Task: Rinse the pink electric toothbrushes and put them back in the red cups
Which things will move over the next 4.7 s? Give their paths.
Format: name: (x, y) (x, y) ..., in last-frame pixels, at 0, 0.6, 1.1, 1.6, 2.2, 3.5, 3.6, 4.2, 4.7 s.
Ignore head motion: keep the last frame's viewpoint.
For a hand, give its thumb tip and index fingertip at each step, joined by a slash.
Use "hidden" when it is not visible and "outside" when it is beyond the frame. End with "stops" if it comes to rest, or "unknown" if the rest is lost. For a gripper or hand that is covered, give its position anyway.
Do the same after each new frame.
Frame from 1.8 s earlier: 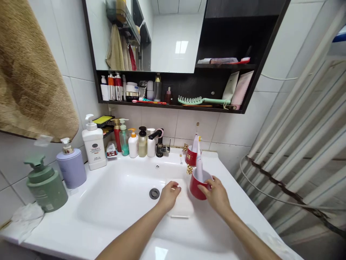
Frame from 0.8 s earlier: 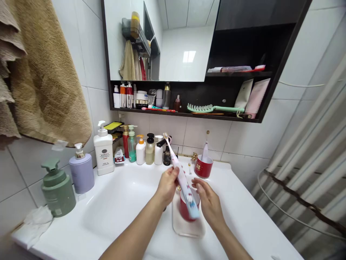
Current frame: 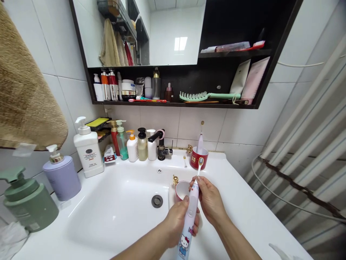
pink Hello Kitty electric toothbrush: (189, 219) (187, 223) (182, 222) (176, 212) (178, 202) (192, 219) (192, 219) (192, 219) (188, 217)
toothbrush head: (200, 168) (201, 169) (213, 168) (192, 167) (178, 162) stops
toothbrush head: (185, 161) (185, 161) (185, 161) (185, 161) hidden (204, 169) (204, 170) (202, 169) (198, 169)
left hand: (185, 192)/(198, 212) (184, 194)/(198, 214) (180, 189)/(192, 206) (171, 182)/(182, 195) (170, 182)/(185, 196) (186, 197)/(200, 218) (186, 197)/(199, 218) (186, 197)/(199, 215) (184, 195)/(198, 214)
right hand: (197, 176)/(194, 179) (198, 176)/(195, 180) (209, 173)/(206, 174) (192, 172)/(192, 170) (179, 159)/(180, 159) (200, 175)/(201, 181) (199, 175)/(200, 181) (198, 176)/(197, 183) (195, 177)/(194, 185)

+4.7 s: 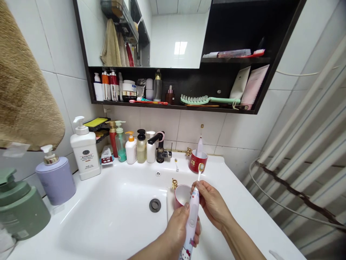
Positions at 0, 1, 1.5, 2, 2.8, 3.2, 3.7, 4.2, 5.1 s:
red cup with gold handle: (182, 196) (182, 196) (182, 196) (186, 204) (226, 182) (220, 172) (218, 168) stops
red cup with gold handle: (198, 162) (198, 162) (198, 162) (198, 162) (198, 162) (198, 162) (202, 182) (191, 209) (188, 201)
pink Hello Kitty electric toothbrush: (190, 224) (188, 227) (191, 227) (194, 176) (230, 164) (221, 153) (217, 153) stops
pink and blue electric toothbrush: (200, 148) (200, 148) (200, 148) (200, 148) (200, 148) (200, 148) (198, 164) (194, 181) hidden
toothbrush head: (200, 173) (202, 171) (202, 170) (209, 147) (235, 139) (222, 134) (217, 133) stops
toothbrush head: (202, 130) (202, 130) (202, 130) (202, 130) (202, 130) (202, 130) (200, 139) (205, 143) (155, 167)
left hand: (185, 200)/(200, 220) (186, 197)/(197, 215) (193, 205)/(198, 216) (186, 211)/(186, 194) (229, 181)/(230, 177) (219, 166)/(221, 162) (199, 186)/(201, 182) (188, 216)/(192, 204) (160, 173)/(163, 176)
right hand: (197, 182)/(195, 190) (196, 180)/(194, 188) (200, 180)/(194, 186) (194, 173)/(191, 170) (230, 157)/(225, 159) (222, 150)/(217, 151) (205, 161)/(204, 156) (197, 172)/(194, 166) unknown

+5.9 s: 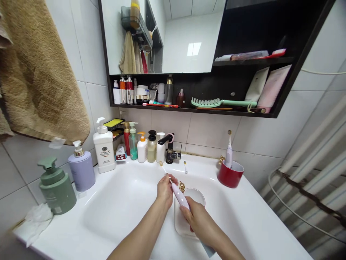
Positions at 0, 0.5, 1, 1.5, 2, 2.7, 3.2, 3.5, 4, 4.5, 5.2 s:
red cup with gold handle: (195, 201) (195, 201) (195, 201) (195, 201) (195, 201) (195, 201) (195, 201) (195, 201) (195, 210) (210, 171) (208, 166)
pink and blue electric toothbrush: (188, 212) (214, 198) (218, 196) (205, 203) (184, 212) (186, 213) (186, 213) (187, 212) (194, 189) (210, 152) (208, 150)
toothbrush head: (185, 167) (184, 167) (183, 166) (181, 166) (168, 174) (171, 166) (173, 166) (175, 161) (196, 162) (214, 133) (210, 133)
toothbrush head: (163, 168) (193, 163) (190, 164) stops
left hand: (168, 174)/(170, 176) (195, 165)/(196, 168) (192, 165)/(188, 164) (181, 167)/(182, 170) (169, 171)/(168, 173) (175, 172)/(175, 177) (178, 174)/(179, 179) (179, 172)/(183, 177) (194, 218)/(195, 211) (211, 173)/(207, 169) (207, 166)/(205, 156)
right hand: (183, 206)/(181, 209) (208, 186)/(202, 182) (213, 182)/(207, 181) (201, 190)/(194, 188) (179, 203)/(176, 202) (180, 202)/(178, 199) (180, 199)/(178, 203) (183, 195)/(180, 199) (193, 185)/(192, 190) (206, 152)/(207, 157) (207, 150)/(210, 149)

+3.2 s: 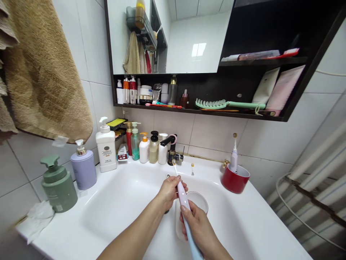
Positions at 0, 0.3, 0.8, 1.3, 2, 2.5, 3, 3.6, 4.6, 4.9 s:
red cup with gold handle: (235, 179) (235, 179) (235, 179) (235, 179) (235, 179) (235, 179) (235, 179) (236, 183) (196, 213) (196, 217)
red cup with gold handle: (198, 204) (198, 204) (197, 215) (213, 175) (211, 170) (208, 168) stops
pink Hello Kitty electric toothbrush: (234, 162) (234, 162) (234, 162) (234, 162) (234, 162) (234, 162) (234, 162) (238, 165) (202, 192) (205, 197)
pink and blue electric toothbrush: (188, 218) (189, 217) (197, 193) (215, 155) (212, 153) stops
toothbrush head: (175, 168) (177, 163) (200, 165) (218, 136) stops
toothbrush head: (235, 140) (235, 140) (235, 140) (235, 140) (235, 140) (235, 140) (235, 140) (242, 141) (210, 167) (218, 175)
left hand: (181, 177)/(181, 182) (182, 175)/(185, 181) (196, 223)/(197, 216) (215, 177)/(211, 173) (211, 170)/(209, 159) (237, 161)/(212, 128) (188, 170)/(199, 197) (198, 202)/(196, 215) (200, 191)/(202, 186) (199, 194)/(200, 184)
right hand: (182, 204)/(180, 207) (185, 199)/(182, 203) (195, 189)/(195, 194) (210, 155)/(211, 160) (211, 153)/(214, 152) (232, 157)/(247, 132) (223, 183)/(219, 202) (236, 181)/(239, 183) (198, 216)/(196, 211) (202, 210)/(200, 205)

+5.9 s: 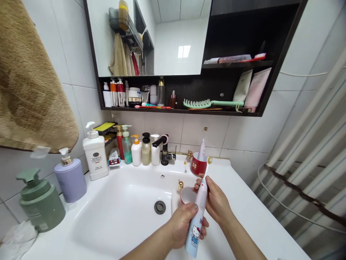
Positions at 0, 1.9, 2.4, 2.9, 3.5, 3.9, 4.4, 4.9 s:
pink Hello Kitty electric toothbrush: (197, 217) (192, 212) (190, 202) (190, 202) (205, 220) (205, 221) (203, 219) (202, 219)
toothbrush head: (208, 166) (192, 164) (184, 165) (179, 166) stops
toothbrush head: (185, 167) (185, 167) (185, 167) (184, 167) (217, 173) (216, 173) (212, 170) (210, 170)
left hand: (197, 204)/(200, 212) (187, 196)/(198, 211) (182, 191)/(194, 202) (182, 193)/(194, 203) (195, 205)/(211, 227) (195, 206)/(211, 227) (191, 200)/(210, 223) (191, 202)/(209, 224)
right hand: (206, 177)/(202, 175) (195, 171)/(195, 171) unknown

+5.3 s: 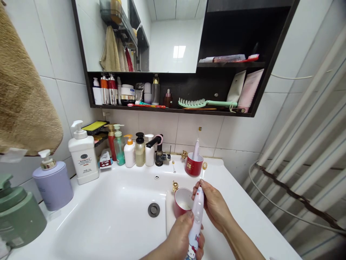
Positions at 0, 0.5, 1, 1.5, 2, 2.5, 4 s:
red cup with gold handle: (184, 201) (184, 201) (184, 201) (184, 201) (184, 201) (185, 206) (219, 171)
pink Hello Kitty electric toothbrush: (196, 222) (194, 223) (194, 222) (194, 222) (187, 217) (193, 190) (222, 156)
toothbrush head: (204, 171) (203, 170) (202, 169) (202, 170) (193, 164) (200, 160) (228, 137)
left hand: (186, 206)/(202, 226) (188, 207)/(198, 223) (190, 207)/(198, 221) (191, 208)/(197, 222) (185, 200)/(193, 213) (185, 221)/(186, 210) unknown
right hand: (201, 181)/(197, 187) (201, 181)/(196, 186) (199, 182)/(193, 186) (198, 182)/(192, 187) (190, 190)/(183, 189) (193, 188)/(191, 180) (219, 158)/(220, 158)

